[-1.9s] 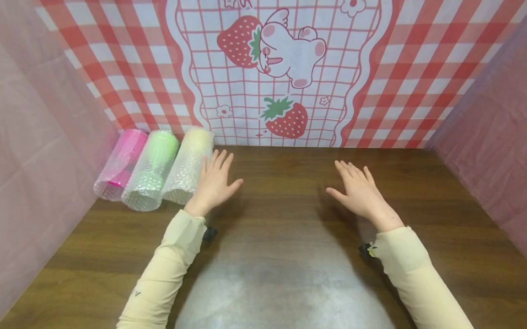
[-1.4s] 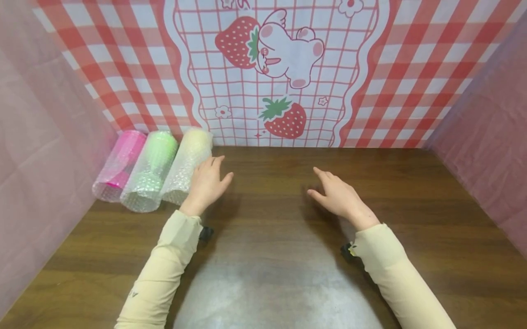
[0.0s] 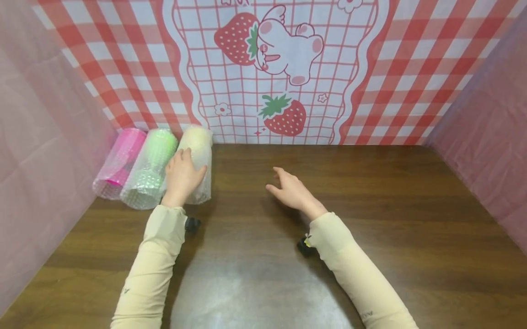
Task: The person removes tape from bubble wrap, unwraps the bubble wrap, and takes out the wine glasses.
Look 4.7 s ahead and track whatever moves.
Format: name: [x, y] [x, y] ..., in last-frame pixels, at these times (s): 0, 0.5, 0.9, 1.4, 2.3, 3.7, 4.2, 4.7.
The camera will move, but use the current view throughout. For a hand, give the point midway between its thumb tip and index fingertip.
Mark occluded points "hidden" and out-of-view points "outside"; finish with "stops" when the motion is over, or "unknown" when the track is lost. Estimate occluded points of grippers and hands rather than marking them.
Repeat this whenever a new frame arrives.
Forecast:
yellow plastic wine glass: [194, 149] [194, 149] [192, 153] [195, 155] [208, 157] [236, 159] [243, 161] [250, 163]
clear bubble wrap sheet: [194, 164] [194, 164] [192, 166] [197, 166] [211, 167] [238, 172] [244, 173] [251, 175]
left hand: [202, 157] [196, 162] [195, 164] [198, 164] [210, 163] [236, 166] [242, 168] [249, 170]
right hand: [275, 176] [265, 178] [255, 178] [245, 178] [241, 177] [256, 171] [263, 171] [270, 171]

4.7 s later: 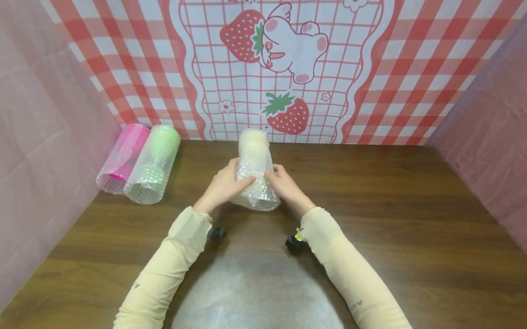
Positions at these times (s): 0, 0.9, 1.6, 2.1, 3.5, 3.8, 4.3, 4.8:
yellow plastic wine glass: [254, 159] [272, 164] [281, 169] [285, 171] [288, 177] stops
clear bubble wrap sheet: [255, 171] [272, 178] [281, 183] [285, 186] [289, 195] stops
left hand: [253, 167] [268, 174] [277, 181] [280, 185] [283, 197] [283, 199] stops
right hand: [272, 168] [287, 173] [298, 177] [303, 180] [307, 185] [307, 186] [305, 188] [303, 184]

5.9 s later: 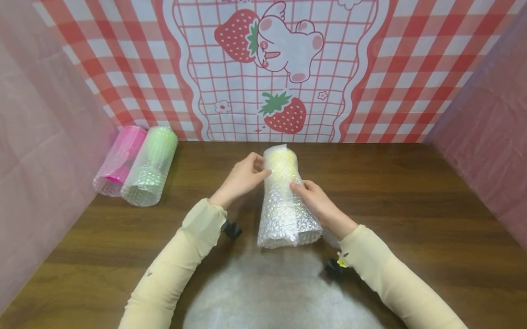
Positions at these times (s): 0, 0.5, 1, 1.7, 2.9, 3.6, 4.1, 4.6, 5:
left hand: [272, 166] [286, 160] [290, 161] [288, 162] [285, 158] [283, 159] [277, 154] stops
right hand: [298, 184] [300, 184] [296, 185] [292, 187] [292, 188] [291, 189] [290, 189] [293, 185] [294, 157]

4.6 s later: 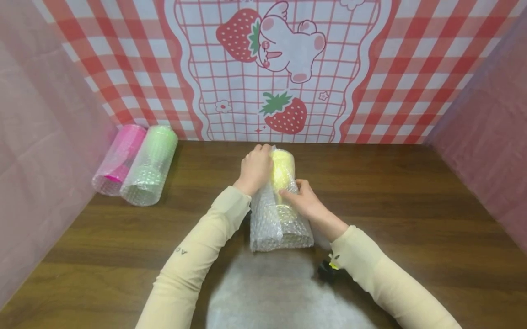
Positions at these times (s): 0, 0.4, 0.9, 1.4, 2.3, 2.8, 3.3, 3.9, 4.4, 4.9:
left hand: [273, 154] [275, 154] [275, 153] [275, 152] [264, 151] [258, 153] [258, 156] [257, 159] [259, 163] [258, 165]
right hand: [293, 186] [295, 158] [288, 157] [286, 156] [288, 157] [289, 158] [291, 159] [296, 159] [300, 158] [295, 161]

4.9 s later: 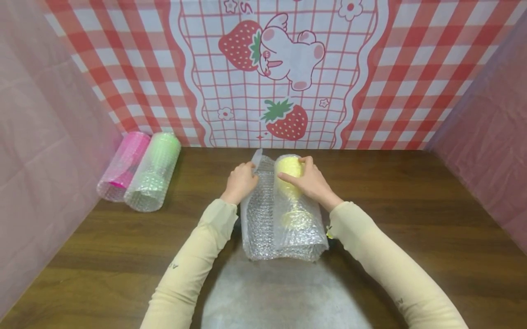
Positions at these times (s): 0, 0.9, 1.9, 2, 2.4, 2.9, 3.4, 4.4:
yellow plastic wine glass: [291, 188] [294, 189] [299, 187] [301, 187] [304, 188] [308, 188] [309, 187] [316, 188]
left hand: [260, 171] [257, 169] [252, 169] [251, 169] [250, 169] [249, 169] [247, 169] [241, 172]
right hand: [295, 167] [302, 168] [314, 166] [315, 167] [321, 168] [328, 169] [334, 169] [343, 173]

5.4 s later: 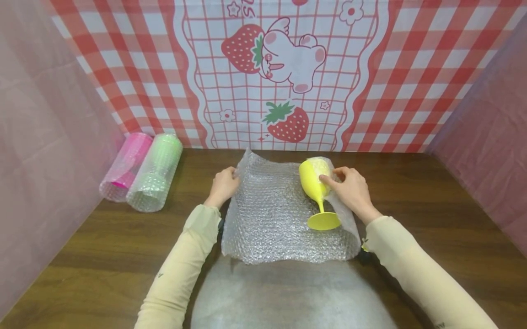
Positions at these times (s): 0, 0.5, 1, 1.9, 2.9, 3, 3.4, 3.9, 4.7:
yellow plastic wine glass: [318, 190] [320, 191] [323, 192] [328, 192] [335, 192] [335, 192] [336, 192] [342, 193] [349, 196]
clear bubble wrap sheet: [287, 211] [289, 211] [290, 212] [292, 212] [296, 211] stops
right hand: [332, 173] [337, 172] [347, 169] [361, 170] [371, 173] [370, 171] [365, 168] [373, 172] [380, 174]

